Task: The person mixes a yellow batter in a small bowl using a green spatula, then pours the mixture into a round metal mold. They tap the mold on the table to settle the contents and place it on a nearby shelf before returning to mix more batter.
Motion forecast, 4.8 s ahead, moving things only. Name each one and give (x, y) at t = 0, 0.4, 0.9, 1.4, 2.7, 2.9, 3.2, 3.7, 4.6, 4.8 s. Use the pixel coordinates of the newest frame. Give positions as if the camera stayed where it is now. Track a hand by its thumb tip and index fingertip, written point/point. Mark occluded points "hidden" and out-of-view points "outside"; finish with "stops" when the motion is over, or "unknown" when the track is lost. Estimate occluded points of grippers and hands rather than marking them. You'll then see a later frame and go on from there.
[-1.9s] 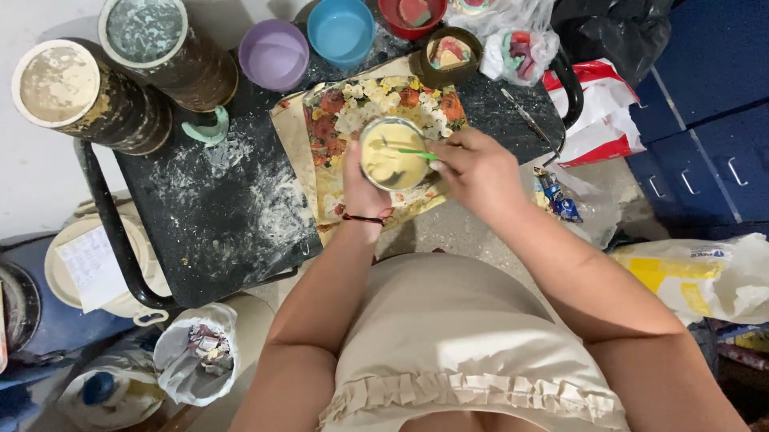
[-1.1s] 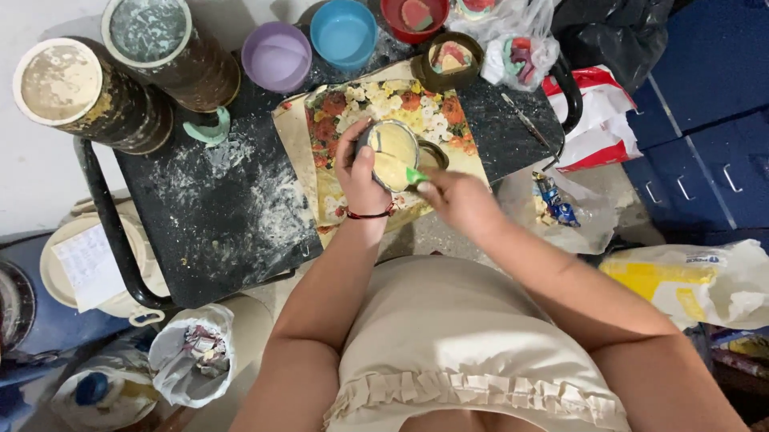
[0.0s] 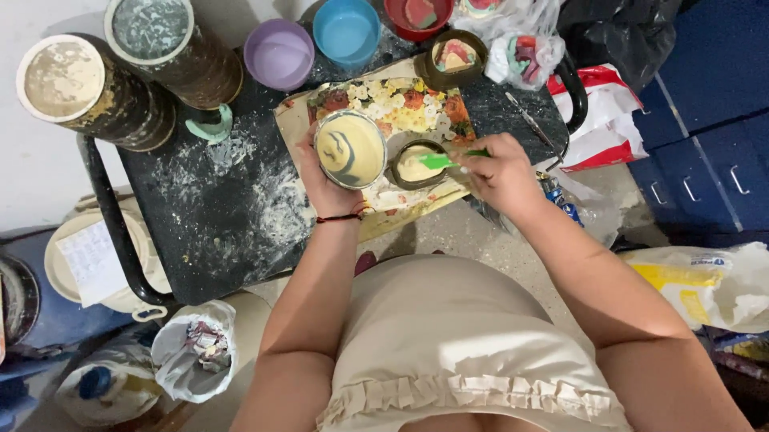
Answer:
small metal mixing bowl: (350, 149) (358, 147) (364, 145) (363, 157) (255, 192) stops
green spatula: (449, 160) (455, 154) (468, 146) (435, 156) (250, 175) (237, 187) stops
left hand: (297, 142)/(319, 117) (302, 143)/(325, 119) (321, 130)/(338, 114) (320, 141)/(350, 130) (242, 217)/(242, 206) (277, 232)/(288, 227) (351, 209)/(353, 200) (398, 169)/(382, 164) (401, 151)/(390, 154) (400, 152)/(385, 153)
right hand: (461, 170)/(453, 162) (473, 159)/(460, 156) (486, 153)/(480, 143) (461, 164)/(445, 156) (264, 181)/(250, 168) (283, 189)/(265, 172) (454, 133)/(462, 122) (447, 158)/(451, 151) (454, 161)/(456, 158) (452, 161)/(453, 159)

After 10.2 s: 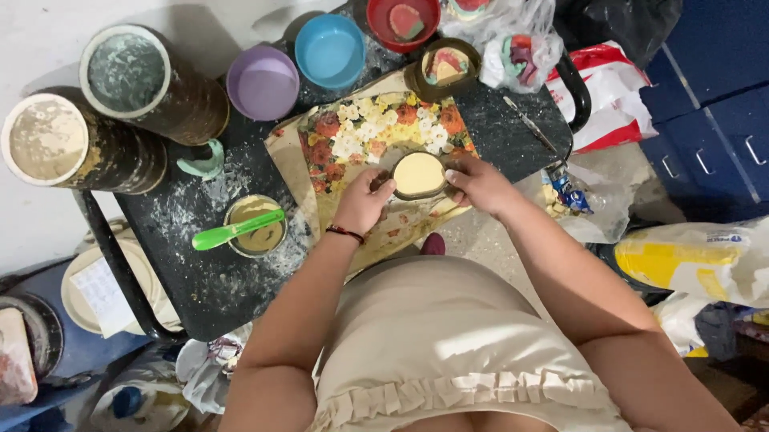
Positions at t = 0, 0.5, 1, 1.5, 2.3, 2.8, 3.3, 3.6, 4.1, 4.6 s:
left hand: (390, 177)/(379, 174) (306, 215)/(287, 190) (300, 261)/(252, 191) (291, 230)/(247, 186) (296, 233)/(247, 184) (292, 234)/(240, 191) (295, 233)/(246, 191) (290, 231)/(235, 188) (394, 184)/(384, 174) (398, 184)/(385, 177)
right hand: (446, 175)/(447, 169) (386, 157)/(407, 160) (293, 235)/(278, 232) (372, 215)/(335, 215) (462, 179)/(446, 161) (314, 254)/(278, 237) (329, 255)/(295, 231) (380, 235)/(353, 201) (453, 172)/(455, 165) (451, 175)/(453, 169)

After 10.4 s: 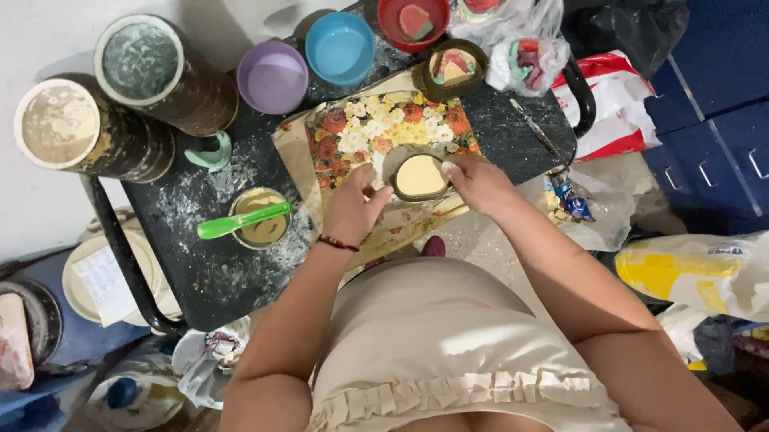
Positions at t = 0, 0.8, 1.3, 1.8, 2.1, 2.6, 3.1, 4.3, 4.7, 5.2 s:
left hand: (390, 186)/(368, 168) (294, 262)/(241, 191) (297, 233)/(253, 180) (294, 231)/(253, 179) (292, 223)/(254, 176) (295, 228)/(253, 177) (295, 230)/(255, 180) (326, 233)/(294, 175) (403, 185)/(394, 182) (404, 177)/(397, 175)
right hand: (446, 165)/(449, 165) (304, 236)/(288, 228) (313, 224)/(280, 222) (384, 212)/(374, 211) (427, 206)/(407, 204) (410, 208)/(402, 190) (326, 242)/(287, 228) (432, 179)/(431, 161) (455, 175)/(456, 169) (452, 174)/(452, 167)

